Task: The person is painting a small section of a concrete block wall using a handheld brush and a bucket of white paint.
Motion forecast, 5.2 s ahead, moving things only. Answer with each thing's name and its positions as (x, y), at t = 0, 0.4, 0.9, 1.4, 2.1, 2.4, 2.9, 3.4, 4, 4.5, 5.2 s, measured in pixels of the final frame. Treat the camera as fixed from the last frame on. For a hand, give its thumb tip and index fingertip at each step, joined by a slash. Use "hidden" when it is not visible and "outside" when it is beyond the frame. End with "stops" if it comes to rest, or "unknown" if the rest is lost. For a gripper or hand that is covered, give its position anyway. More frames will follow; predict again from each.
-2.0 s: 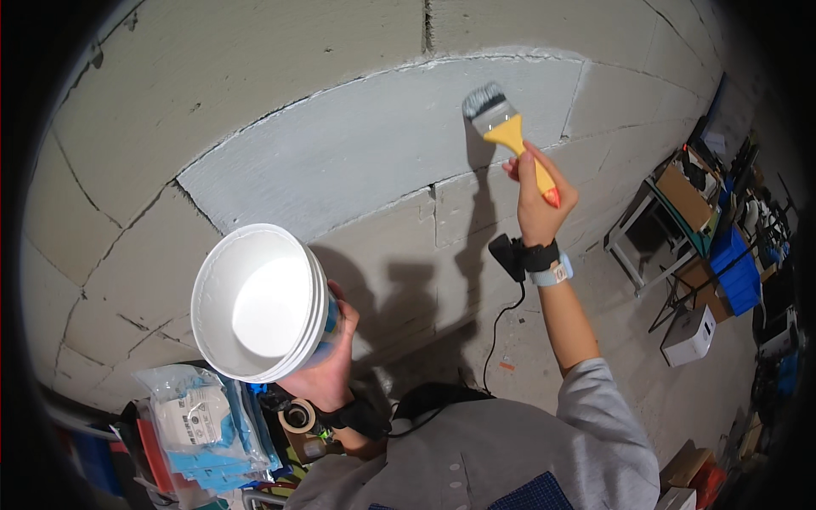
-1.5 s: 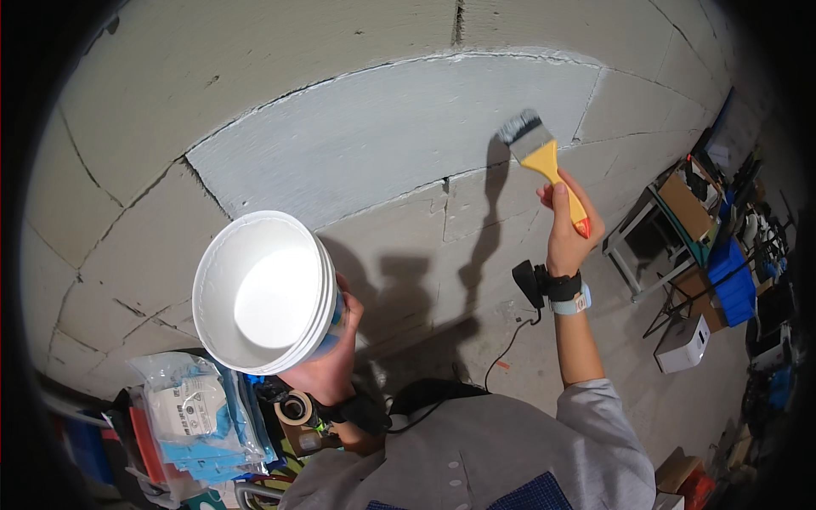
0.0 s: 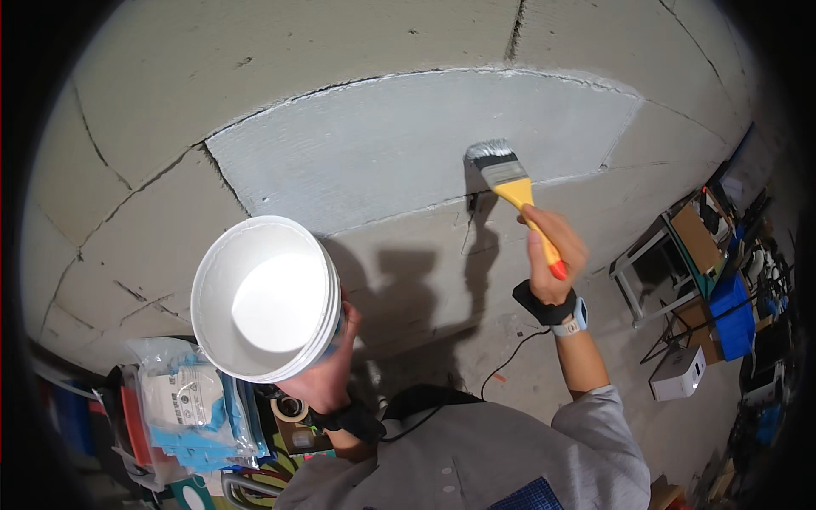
white plastic paint bucket: (267, 300) (269, 299) (272, 299) (275, 298) (275, 294) (280, 287) (278, 292) (255, 299) (258, 289) (263, 289) (254, 296)
yellow-handled paintbrush: (515, 194) (511, 141) (510, 191) (512, 181) (520, 223) (534, 208) (515, 140) (500, 231) (498, 240) (480, 190) (465, 200)
right hand: (532, 230)/(529, 205) (557, 176)/(522, 148) (545, 219)/(523, 196) (549, 209)/(524, 188) (553, 242)/(534, 225) (565, 234)/(546, 216) (568, 183)/(533, 152) (536, 254)/(517, 234) (533, 258)/(515, 240) (520, 223)/(498, 198) (505, 232)/(486, 204)

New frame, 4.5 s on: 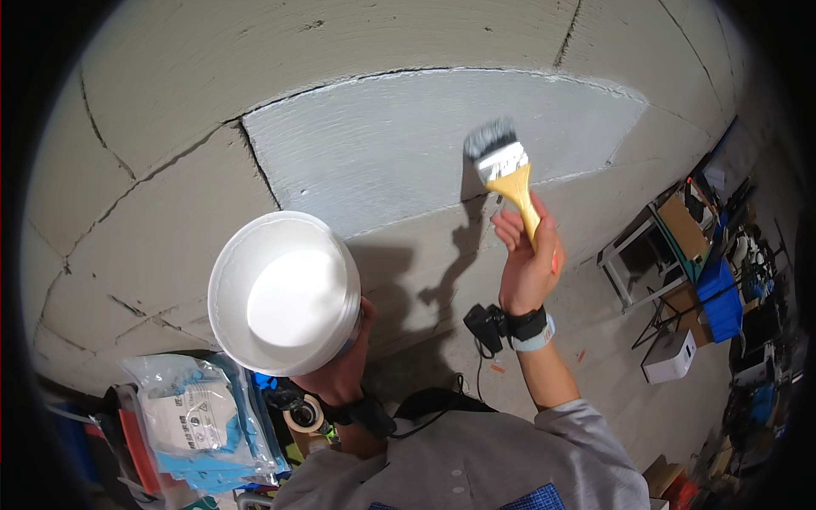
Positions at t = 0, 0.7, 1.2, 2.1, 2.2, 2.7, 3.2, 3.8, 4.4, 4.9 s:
white plastic paint bucket: (284, 293) (275, 302) (269, 308) (271, 310) (272, 311) (267, 305) (266, 314) (279, 307) (288, 301) (280, 302)
yellow-handled paintbrush: (513, 185) (498, 194) (465, 156) (490, 146) (518, 156) (498, 159) (486, 175) (540, 143) (545, 143) (576, 160)
left hand: (261, 329)/(303, 275) (253, 335)/(293, 279) (249, 340)/(290, 280) (246, 345)/(288, 280) (248, 346)/(289, 283) (251, 342)/(284, 285) (247, 351)/(287, 288) (256, 342)/(301, 279) (268, 331)/(311, 268) (261, 334)/(303, 270)
right hand: (554, 216)/(527, 193) (541, 225)/(516, 199) (529, 194)/(492, 159) (549, 183)/(514, 154) (561, 191)/(531, 165) (549, 199)/(516, 171) (538, 214)/(505, 187) (582, 185)/(551, 156) (594, 187)/(561, 156) (613, 200)/(585, 170)

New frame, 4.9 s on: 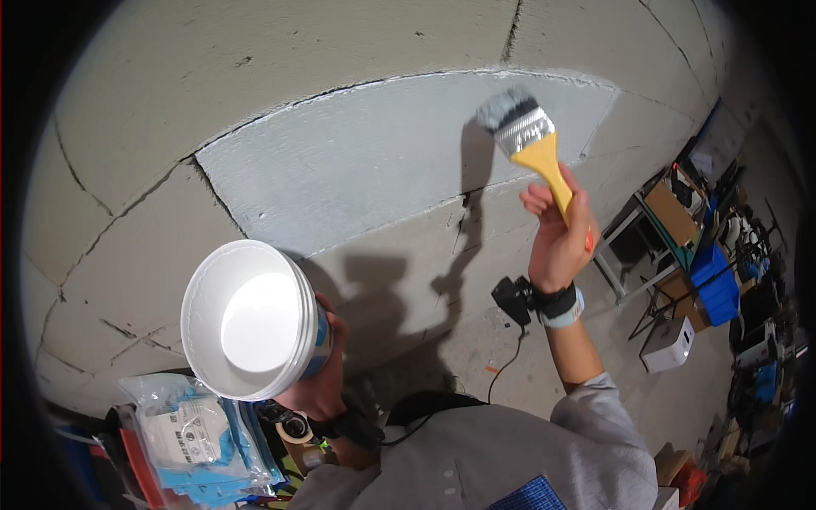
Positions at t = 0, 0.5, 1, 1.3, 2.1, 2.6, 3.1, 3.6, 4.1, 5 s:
white plastic paint bucket: (254, 320) (257, 313) (261, 315) (261, 316) (259, 302) (279, 317) (258, 328) (246, 333) (250, 327) (246, 338)
yellow-handled paintbrush: (539, 157) (522, 180) (475, 231) (450, 158) (446, 213) (453, 211) (435, 188) (422, 172) (409, 165) (396, 177)
left hand: (238, 351)/(274, 288) (241, 344)/(278, 282) (244, 343)/(284, 284) (243, 345)/(280, 283) (249, 323)/(288, 269) (256, 355)/(287, 299) (242, 361)/(269, 308) (250, 356)/(266, 301) (247, 348)/(268, 300) (239, 379)/(259, 324)
right hand: (582, 195)/(551, 166) (565, 213)/(533, 189) (518, 243)/(489, 226) (507, 191)/(471, 166) (483, 231)/(464, 211) (497, 230)/(470, 209) (488, 213)/(457, 188) (476, 206)/(446, 177) (461, 204)/(433, 175) (410, 230)/(391, 199)

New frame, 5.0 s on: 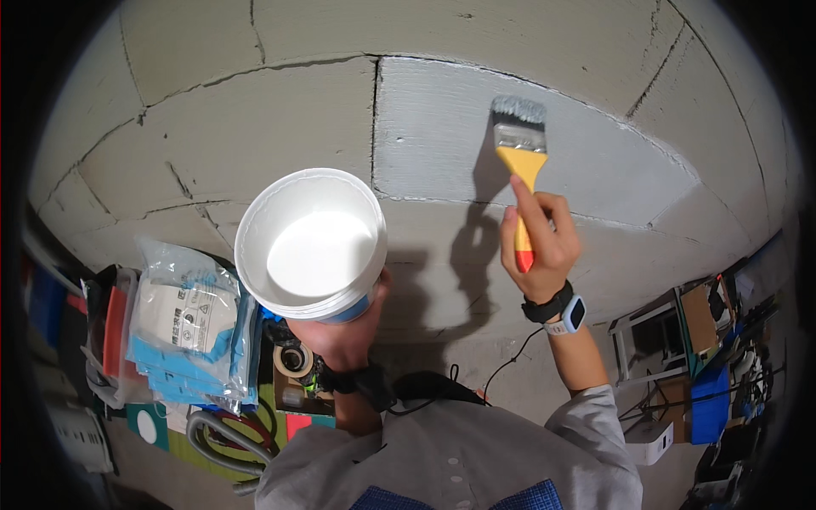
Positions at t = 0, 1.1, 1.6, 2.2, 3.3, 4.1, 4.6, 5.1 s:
white plastic paint bucket: (311, 245) (314, 257) (300, 263) (321, 251) (348, 248) (354, 244) (348, 248) (338, 244)
yellow-handled paintbrush: (522, 164) (478, 183) (514, 160) (541, 194) (591, 222) (628, 206) (600, 218) (577, 208)
left hand: (288, 277)/(325, 240) (277, 286)/(326, 245) (269, 296)/(311, 253) (291, 274)/(343, 231) (323, 266)/(366, 230) (332, 268)/(371, 234) (324, 275)/(363, 243) (309, 275)/(355, 240)
right hand: (511, 212)/(513, 179) (481, 220)/(473, 188) (509, 210)/(505, 175) (537, 237)/(539, 209) (590, 252)/(594, 231) (616, 243)/(623, 220) (589, 255)/(596, 231) (568, 250)/(570, 226)

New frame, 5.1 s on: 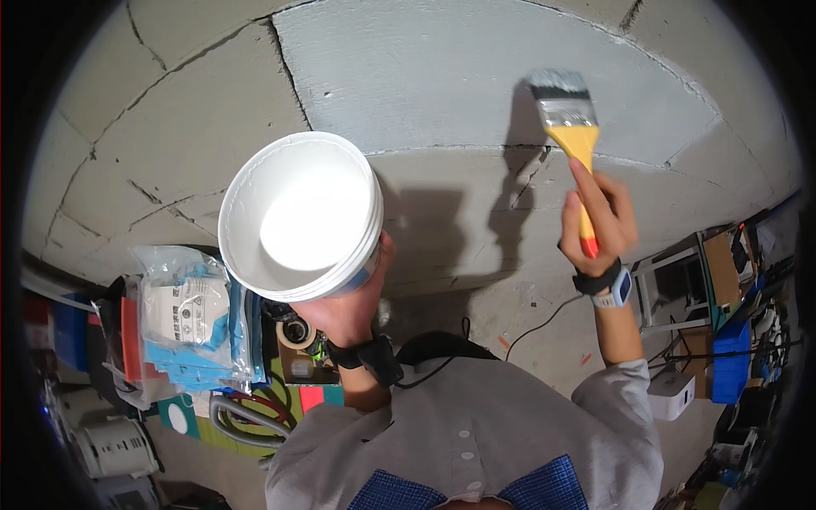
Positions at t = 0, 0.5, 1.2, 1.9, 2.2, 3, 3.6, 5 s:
white plastic paint bucket: (301, 217) (286, 225) (302, 229) (295, 231) (299, 234) (304, 226) (293, 231) (297, 227)
yellow-handled paintbrush: (575, 144) (475, 190) (536, 177) (501, 157) (584, 171) (522, 164) (505, 151) (559, 96)
right hand: (568, 197)/(566, 167) (502, 225)/(495, 196) (572, 204)/(555, 179) (533, 180)/(521, 159) (605, 193)/(598, 175) (560, 189)/(550, 167) (547, 179)/(530, 152) (593, 127)/(583, 101)

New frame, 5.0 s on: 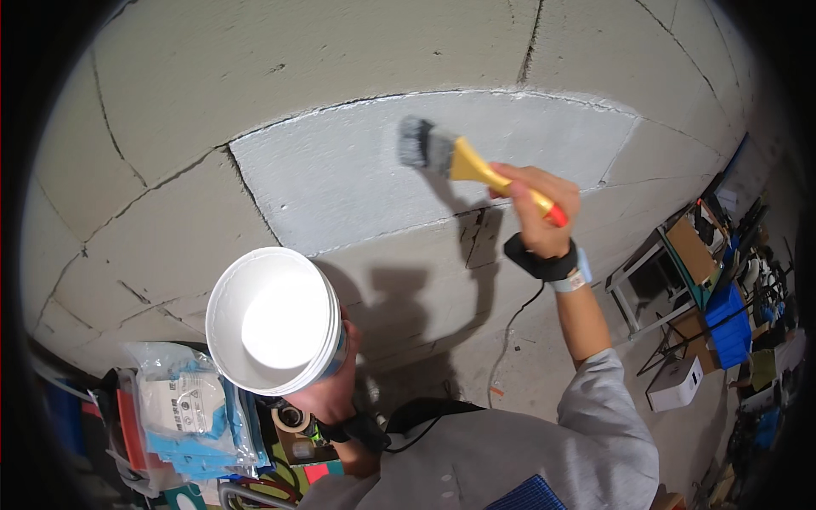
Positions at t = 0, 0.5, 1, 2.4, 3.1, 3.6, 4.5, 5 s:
white plastic paint bucket: (275, 321) (285, 328) (332, 363) outside (431, 378) (478, 299) (473, 285) (481, 269)
yellow-handled paintbrush: (473, 164) (484, 157) (585, 152) (638, 376) (587, 223) (541, 271) (544, 212) (548, 190)
left hand: (259, 348)/(290, 299) (268, 362)/(306, 307) (321, 401)/(343, 330) outside (402, 427)/(426, 368) (435, 336)/(450, 287) (420, 323)/(446, 278) (433, 294)/(460, 257)
right hand: (509, 182)/(495, 163) (524, 171)/(504, 157) (613, 169)/(598, 156) (648, 377)/(642, 373) (627, 217)/(596, 213) (553, 247)/(539, 251) (572, 169)/(549, 181) (578, 155)/(557, 175)

